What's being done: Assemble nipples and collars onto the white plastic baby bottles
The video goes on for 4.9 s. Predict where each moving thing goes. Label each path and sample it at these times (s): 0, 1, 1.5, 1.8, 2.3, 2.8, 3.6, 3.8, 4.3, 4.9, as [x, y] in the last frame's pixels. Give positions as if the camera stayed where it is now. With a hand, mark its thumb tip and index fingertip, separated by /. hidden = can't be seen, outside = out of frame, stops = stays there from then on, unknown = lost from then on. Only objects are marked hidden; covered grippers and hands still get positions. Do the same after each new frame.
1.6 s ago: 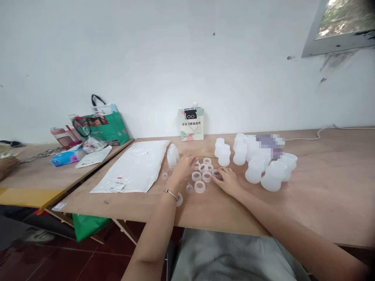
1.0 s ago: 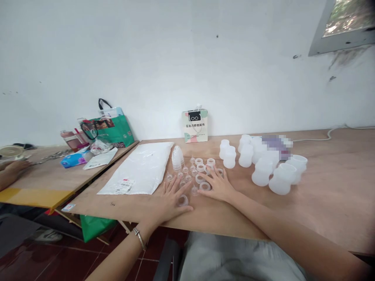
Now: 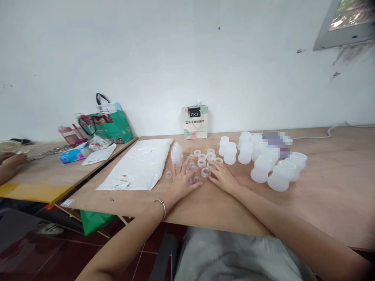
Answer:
translucent screw collar: [206, 173] [212, 169] [212, 171] [212, 171] [212, 169] [213, 171] [215, 172] [214, 169] [214, 170] [210, 166]
clear silicone nipple: hidden [202, 159] [209, 167] [209, 169] [212, 169] [213, 171] [215, 172] [214, 170] [213, 170] [209, 166]
left hand: [200, 184]/[198, 168] [207, 164]/[205, 160] [213, 169]/[210, 170] [212, 169]/[207, 167] [212, 167]/[209, 168] [217, 178]/[213, 167] [219, 177]/[214, 167] [217, 172]/[216, 167] [214, 167]/[219, 165] [208, 161]/[214, 160]
right hand: [209, 175]/[207, 174] [217, 170]/[212, 166] [217, 170]/[212, 167] [215, 170]/[210, 168] [213, 174]/[211, 168] [213, 175]/[211, 170] [214, 178]/[213, 171] [214, 175]/[214, 169] [216, 171]/[214, 167] [223, 152]/[235, 142]

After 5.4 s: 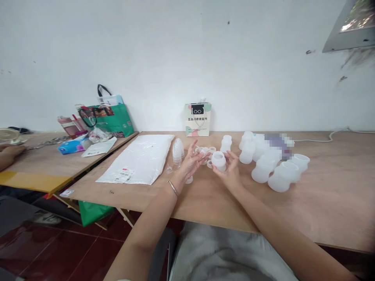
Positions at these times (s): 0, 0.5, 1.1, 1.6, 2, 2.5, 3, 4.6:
white plastic baby bottle: [219, 162] [216, 164] [217, 170] [215, 169] [217, 169] [216, 168] [220, 174] [212, 170]
translucent screw collar: [201, 155] [209, 155] [210, 155] [211, 153] [213, 154] [212, 153] [212, 158] [207, 158]
clear silicone nipple: [200, 152] [206, 150] [208, 149] [210, 147] [213, 146] [211, 147] [210, 151] [204, 152]
left hand: [204, 154]/[198, 140] [210, 158]/[204, 143] [209, 157]/[214, 150] [206, 152]/[208, 146] [206, 152]/[207, 148] [207, 152]/[209, 151] [211, 158]/[216, 160] [207, 154]/[204, 144]
right hand: [214, 165]/[225, 151] [210, 168]/[215, 155] [212, 166]/[210, 162] [214, 165]/[211, 163] [215, 164]/[211, 163] [213, 165]/[212, 160] [219, 164]/[209, 169] [207, 170]/[208, 162]

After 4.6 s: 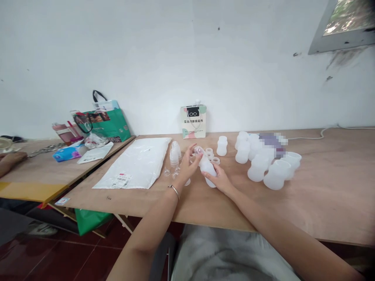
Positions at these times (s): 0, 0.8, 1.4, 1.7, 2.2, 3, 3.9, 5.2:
white plastic baby bottle: [209, 172] [213, 172] [212, 162] [202, 137] [202, 142] stops
translucent screw collar: [203, 159] [207, 160] [212, 153] [199, 130] [201, 135] stops
clear silicone nipple: [200, 154] [205, 155] [213, 148] [198, 126] hidden hidden [202, 131] [202, 131]
clear silicone nipple: hidden hidden hidden hidden hidden hidden [193, 165] [204, 165]
clear dome bottle cap: [199, 151] [205, 155] [213, 148] [198, 126] [201, 130] stops
left hand: [202, 155]/[200, 145] [206, 158]/[205, 150] [214, 163]/[211, 156] [205, 137]/[201, 132] [208, 142]/[202, 139] [204, 132]/[202, 135] [193, 163]/[195, 164] [205, 164]/[207, 163]
right hand: [203, 172]/[204, 164] [206, 169]/[206, 164] [207, 168]/[214, 155] [205, 170]/[211, 158] [205, 171]/[206, 162] [207, 169]/[208, 165] [212, 170]/[208, 165] [211, 165]/[208, 163]

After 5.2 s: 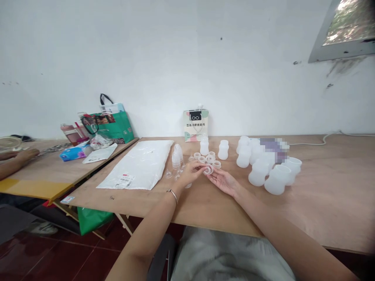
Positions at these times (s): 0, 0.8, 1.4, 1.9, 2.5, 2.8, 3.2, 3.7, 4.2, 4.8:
white plastic baby bottle: [258, 173] [258, 173] [258, 173] [258, 173] [258, 173] [258, 173] [258, 173] [252, 173] [214, 171] [211, 173]
translucent screw collar: [208, 169] [209, 169] [209, 171] [209, 168] [208, 169] [207, 170] [206, 169] [205, 169] [197, 160] [200, 157]
clear silicone nipple: [206, 168] [208, 168] [209, 171] [209, 167] [208, 169] [207, 170] [206, 169] [205, 169] [197, 159] [200, 155]
left hand: [206, 167]/[209, 166] [207, 168]/[204, 169] [215, 176]/[213, 167] [214, 173]/[211, 166] [213, 174]/[210, 167] [212, 175]/[211, 166] [209, 174]/[211, 165] [208, 173]/[210, 163] [202, 164]/[199, 155] [203, 156]/[203, 152]
right hand: [213, 168]/[209, 166] [211, 171]/[209, 166] [211, 172]/[211, 169] [211, 173]/[211, 169] [212, 172]/[213, 170] [212, 170]/[212, 170] [251, 161]/[257, 157] [246, 166]/[255, 160] [213, 168]/[213, 159] [206, 176]/[209, 168]

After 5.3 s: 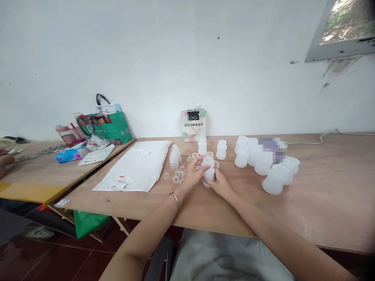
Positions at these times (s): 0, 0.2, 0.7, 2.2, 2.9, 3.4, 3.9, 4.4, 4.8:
white plastic baby bottle: [209, 173] [209, 172] [209, 173] hidden [220, 183] [210, 173] [211, 179] [211, 172] [211, 174]
left hand: [209, 166]/[207, 158] [209, 166]/[208, 159] [206, 166]/[208, 157] [202, 162]/[198, 153] [205, 166]/[212, 162] [204, 162]/[206, 162] [203, 163]/[208, 162] [179, 154]/[170, 147] [178, 151]/[173, 145]

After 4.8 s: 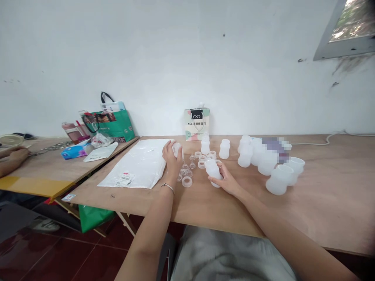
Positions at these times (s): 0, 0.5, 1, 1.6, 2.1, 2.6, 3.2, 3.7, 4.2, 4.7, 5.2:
white plastic baby bottle: [214, 173] [213, 174] [215, 175] [214, 174] [207, 161] [194, 143] [195, 146] stops
translucent screw collar: [210, 162] [209, 163] [210, 164] [210, 163] [204, 153] [194, 135] [195, 139] stops
translucent screw collar: [202, 165] [202, 165] [202, 165] [202, 165] [202, 165] [202, 165] [202, 165] [202, 165] [202, 165] [201, 167] [209, 168]
clear silicone nipple: [208, 158] [206, 159] [207, 160] [208, 156] [203, 148] hidden hidden hidden hidden hidden hidden
clear dome bottle cap: [177, 148] [201, 155] [207, 160] [208, 156] [203, 148] [193, 132] [195, 135] stops
left hand: [181, 150]/[177, 143] [205, 158]/[204, 149] [211, 165]/[210, 154] [214, 168]/[206, 150] [209, 159]/[207, 152] [198, 140]/[193, 135] [200, 146]/[197, 142] [200, 145]/[197, 143] [197, 158]/[196, 160] [193, 163]/[193, 163] [196, 163]/[196, 158]
right hand: [210, 177]/[212, 166] [209, 178]/[210, 166] [209, 177]/[210, 166] [209, 178]/[211, 166] [211, 174]/[219, 161] [213, 171]/[214, 164] [213, 171]/[212, 167] [213, 171]/[212, 167] [217, 168]/[215, 166] [200, 171]/[199, 168] [213, 166]/[211, 168]

